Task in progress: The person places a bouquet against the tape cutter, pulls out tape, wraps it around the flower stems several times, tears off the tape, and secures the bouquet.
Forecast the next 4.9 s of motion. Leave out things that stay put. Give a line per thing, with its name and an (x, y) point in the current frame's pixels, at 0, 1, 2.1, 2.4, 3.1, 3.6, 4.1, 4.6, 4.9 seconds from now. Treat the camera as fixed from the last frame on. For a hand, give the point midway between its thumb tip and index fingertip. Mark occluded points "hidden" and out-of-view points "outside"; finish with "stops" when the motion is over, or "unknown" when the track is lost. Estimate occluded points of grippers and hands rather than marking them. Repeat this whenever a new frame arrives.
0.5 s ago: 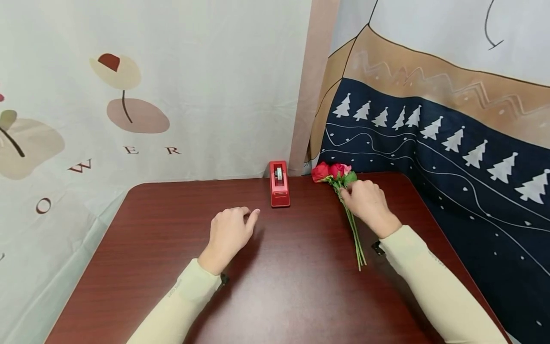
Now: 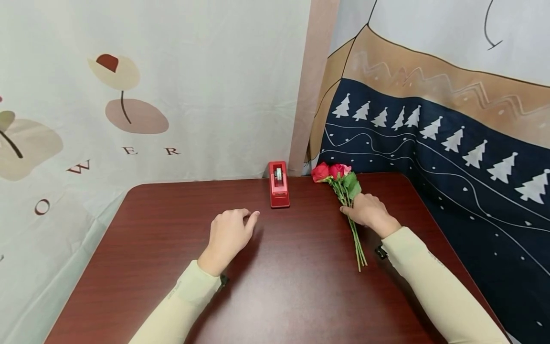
bouquet of red and pink roses: (345, 198) (347, 192) (261, 214) (260, 219) stops
left hand: (246, 214) (244, 212) (233, 214) (237, 212) (256, 213) (259, 199) (263, 199) (264, 197) (266, 195)
right hand: (342, 215) (340, 208) (272, 220) (265, 227) (264, 224) (276, 194) (277, 191) stops

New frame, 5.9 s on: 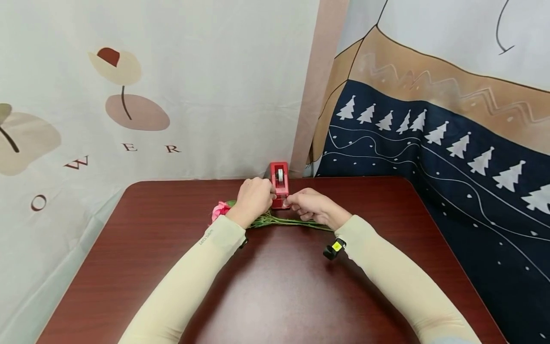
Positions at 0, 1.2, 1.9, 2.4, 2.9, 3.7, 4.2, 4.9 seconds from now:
left hand: (267, 197) (266, 197) (268, 222) (267, 224) (264, 221) (267, 222) stops
right hand: (278, 207) (279, 224) stops

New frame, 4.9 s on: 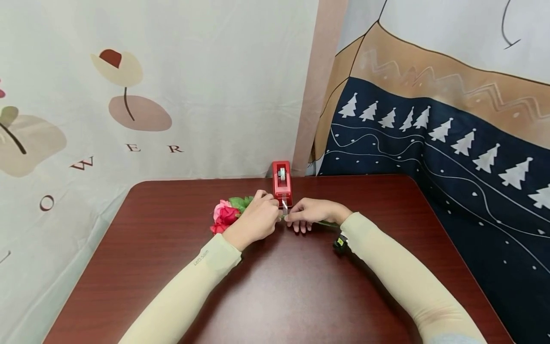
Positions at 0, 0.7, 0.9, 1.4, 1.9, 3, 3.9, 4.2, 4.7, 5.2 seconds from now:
bouquet of red and pink roses: (253, 216) (254, 216) (254, 215) (253, 213) (253, 209) stops
left hand: (270, 218) (273, 220) (275, 220) (273, 219) (270, 214) (273, 213) (267, 209) (267, 207) (269, 209) (273, 211)
right hand: (280, 225) (280, 218) (279, 218) (279, 216) (284, 218) (283, 214) (283, 211) (283, 213) (283, 210) (282, 208)

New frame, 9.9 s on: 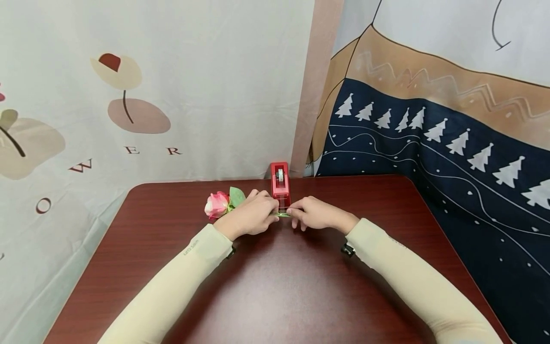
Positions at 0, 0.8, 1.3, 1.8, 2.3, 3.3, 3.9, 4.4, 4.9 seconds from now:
left hand: (269, 220) (267, 216) (272, 217) (272, 216) (269, 217) (267, 210) (269, 214) (272, 212) (272, 209)
right hand: (281, 219) (280, 219) (279, 215) (279, 214) (278, 212) (279, 213) (277, 210) stops

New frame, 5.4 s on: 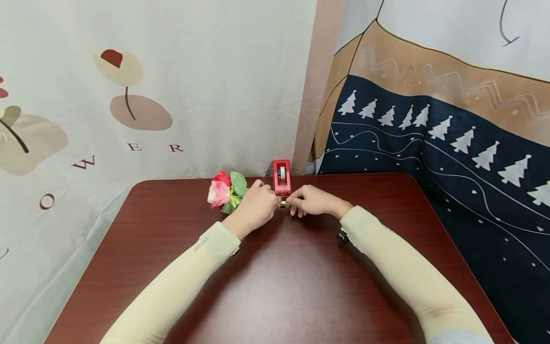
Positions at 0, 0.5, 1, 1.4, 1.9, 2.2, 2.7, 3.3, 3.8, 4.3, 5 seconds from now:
bouquet of red and pink roses: (248, 198) (248, 196) (248, 199) (249, 200) (249, 200) (249, 200) (248, 201) (248, 208) stops

